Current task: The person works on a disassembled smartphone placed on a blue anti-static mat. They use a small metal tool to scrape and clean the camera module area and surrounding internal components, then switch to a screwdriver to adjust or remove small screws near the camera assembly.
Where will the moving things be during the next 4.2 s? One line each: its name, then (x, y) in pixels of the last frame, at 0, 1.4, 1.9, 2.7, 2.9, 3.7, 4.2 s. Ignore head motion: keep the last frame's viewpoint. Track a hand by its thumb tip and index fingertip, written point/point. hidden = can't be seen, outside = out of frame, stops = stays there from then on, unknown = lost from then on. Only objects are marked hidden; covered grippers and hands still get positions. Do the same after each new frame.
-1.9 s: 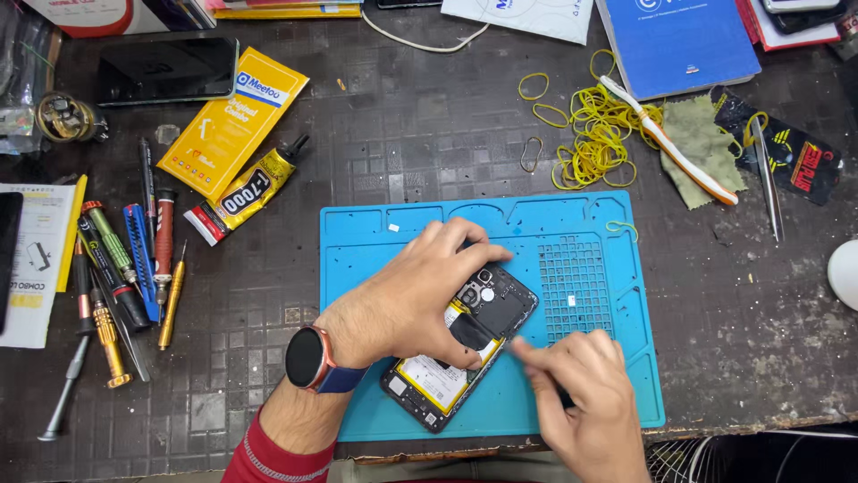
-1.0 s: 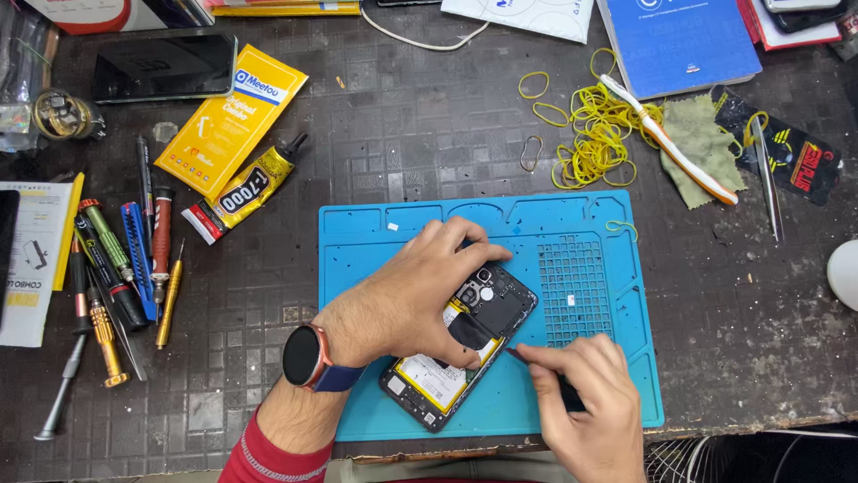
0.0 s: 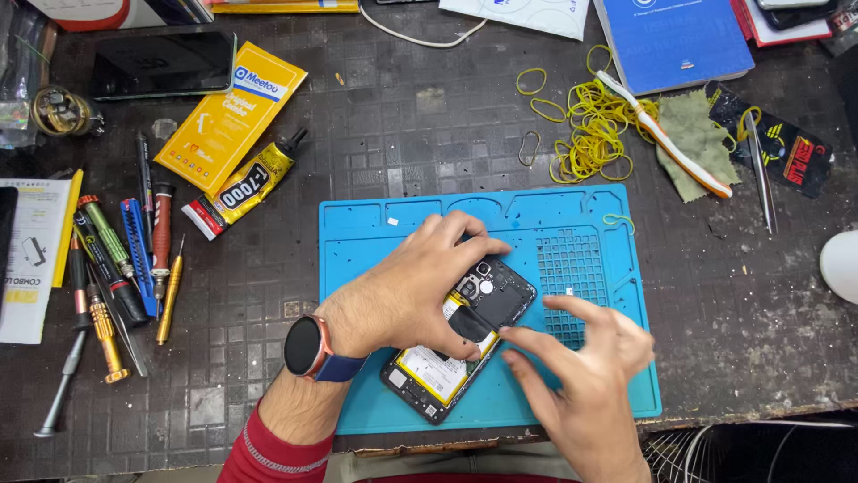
small flat metal blade: (520, 347) hidden (538, 338) (544, 357) (523, 359) (520, 364) (556, 365)
left hand: (471, 357)/(502, 250) (468, 358)/(502, 253) (468, 358)/(504, 252) (486, 304)/(495, 243) (331, 154)/(195, 67) (187, 161)/(107, 130) (530, 375)/(524, 343)
right hand: (511, 357)/(508, 334) (505, 361)/(498, 332) (537, 335)/(557, 304) (543, 362)/(552, 349) (526, 359)/(523, 342) (520, 363)/(513, 345) (562, 355)/(564, 349)

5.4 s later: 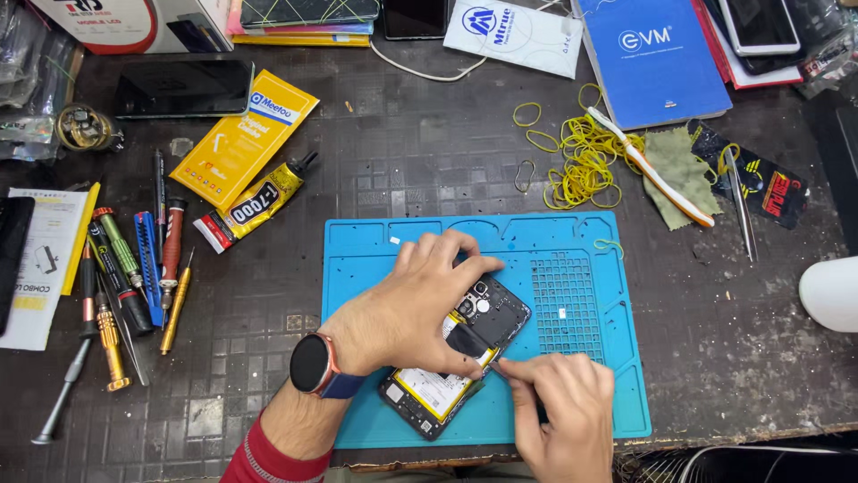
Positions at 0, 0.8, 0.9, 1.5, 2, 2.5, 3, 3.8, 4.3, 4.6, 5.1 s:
left hand: (473, 377)/(497, 264) (470, 384)/(495, 262) (471, 384)/(496, 261) (468, 382)/(495, 262) (470, 382)/(495, 262) (468, 380)/(494, 262) (469, 382)/(498, 265) (447, 383)/(493, 268) (447, 381)/(493, 268) (448, 383)/(494, 268) (447, 388)/(494, 270)
right hand: (513, 377)/(508, 365) (513, 382)/(506, 370) (517, 378)/(508, 368) (510, 388)/(500, 377) (516, 376)/(508, 366) (531, 368)/(525, 358) (499, 389)/(489, 367) (505, 388)/(502, 373) (496, 380)/(493, 362) (522, 406)/(514, 385) (516, 382)/(529, 352)

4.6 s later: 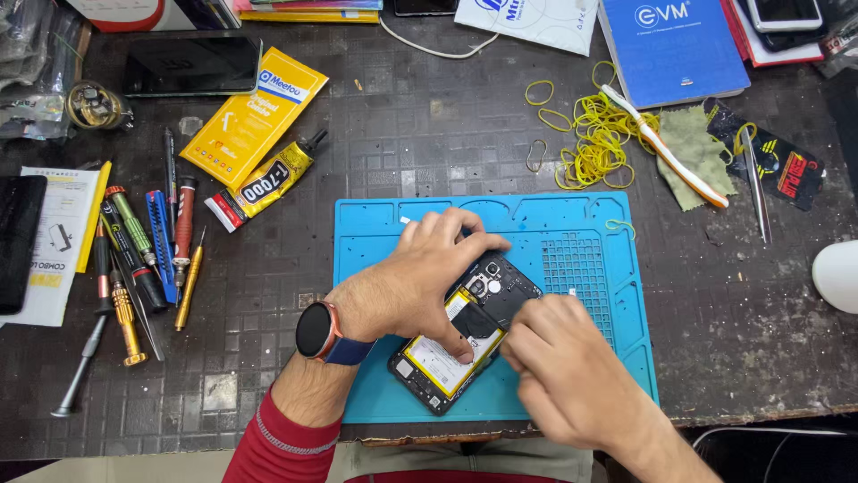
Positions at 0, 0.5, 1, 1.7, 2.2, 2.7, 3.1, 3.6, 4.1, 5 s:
small flat metal blade: hidden (530, 349) (564, 332) (731, 295) (737, 268) (743, 244) stops
long silver tweezers: (756, 186) (756, 186) (756, 186) (756, 186) (758, 181) (657, 276) (563, 364) stops
left hand: (457, 361)/(506, 247) (456, 366)/(506, 248) (478, 370)/(506, 249) (467, 355)/(518, 261) (469, 376)/(526, 267) (463, 362)/(526, 254) (465, 357)/(525, 260) stops
right hand: (533, 384)/(525, 363) (526, 360)/(540, 331) (559, 339)/(572, 331) (697, 268)/(722, 253) (750, 204)/(769, 207) (811, 253)/(805, 253) (538, 362)/(541, 348) (545, 358)/(546, 349) (540, 357)/(541, 348) (536, 357)/(540, 352)

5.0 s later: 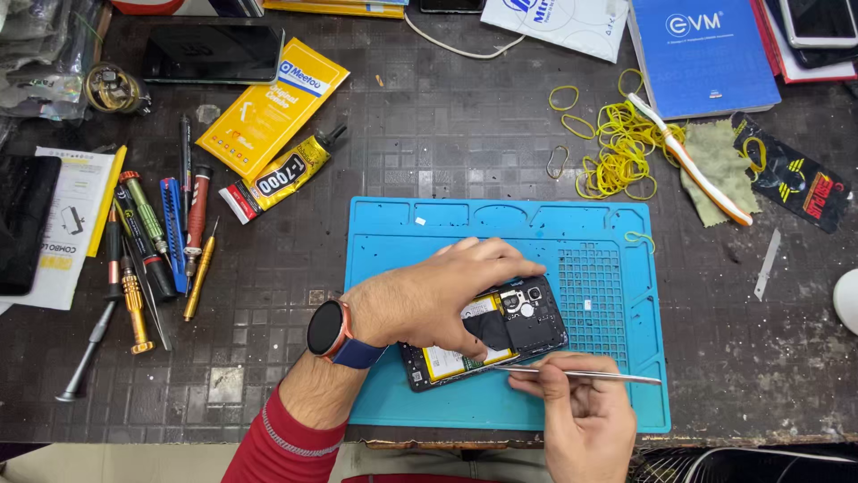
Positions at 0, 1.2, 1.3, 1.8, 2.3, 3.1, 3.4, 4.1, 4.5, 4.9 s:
opened black smartphone: (481, 334) (479, 330) (480, 329) (484, 327) (488, 333) (503, 326) stops
long silver tweezers: (581, 374) (609, 380) (610, 378) (609, 379) (614, 381) (619, 380) (616, 380) (601, 376) stops
left hand: (474, 363)/(541, 272) (476, 372)/(477, 296) (476, 375)/(479, 297) (477, 375)/(496, 282) (460, 382)/(473, 297) (449, 378)/(470, 294) (456, 381)/(467, 298) (490, 350)/(480, 287) stops
right hand: (549, 367)/(552, 361) (578, 365)/(586, 362) (577, 364)/(585, 361) (580, 365)/(589, 361) (580, 366)/(589, 364) (584, 368)/(593, 362) (583, 366)/(592, 363) (569, 367)/(576, 356) stops

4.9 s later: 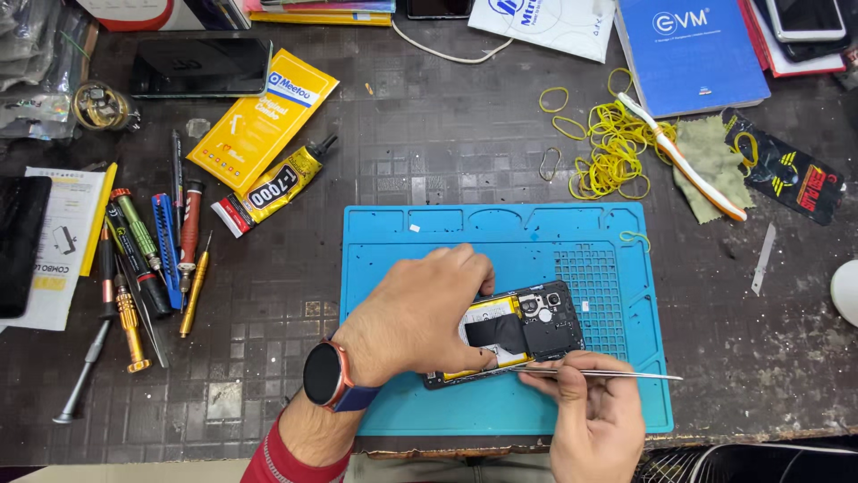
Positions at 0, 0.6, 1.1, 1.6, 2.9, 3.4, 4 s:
long silver tweezers: (597, 373) (589, 370) (600, 374) (593, 375) (591, 383) (623, 390) (687, 387)
left hand: (487, 361)/(477, 294) (488, 362)/(477, 293) (487, 362)/(476, 293) (487, 362)/(476, 293) (489, 363)/(478, 292) (490, 363)/(479, 292) (516, 380)/(526, 285)
right hand: (568, 365)/(571, 358) (563, 364)/(558, 359) (568, 366)/(572, 358) (561, 369)/(561, 361) (561, 371)/(564, 366) (588, 372)/(601, 369) (634, 361)/(669, 362)

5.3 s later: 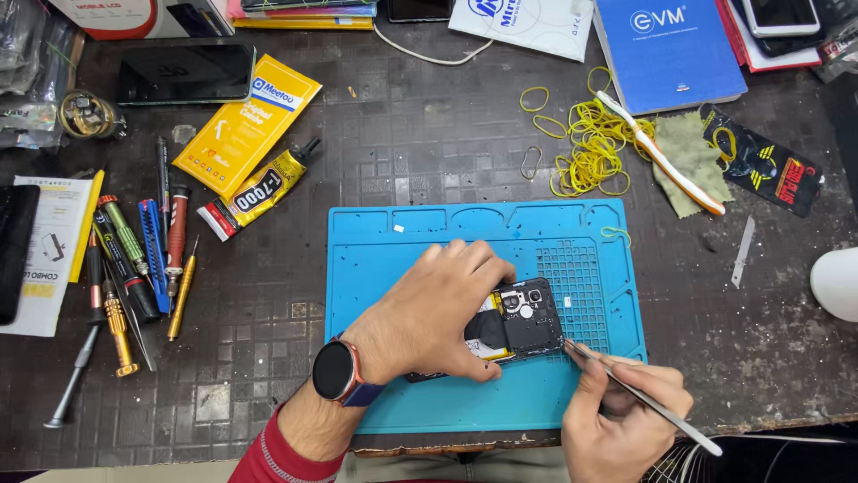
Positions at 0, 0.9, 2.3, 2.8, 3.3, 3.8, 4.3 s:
opened black smartphone: (480, 331) (478, 331) (477, 333) (494, 338) (491, 347) (486, 358) (486, 358)
long silver tweezers: (641, 394) (642, 387) (642, 394) (621, 369) (619, 372) stops
left hand: (491, 373)/(507, 282) (488, 373)/(504, 283) (492, 373)/(504, 288) (508, 394)/(517, 296) (503, 314)/(511, 292) (307, 371)/(227, 216) (366, 407)/(258, 373)
right hand: (592, 359)/(632, 367) (592, 353)/(624, 362) (592, 355)/(628, 367) (595, 332)/(614, 337) unknown

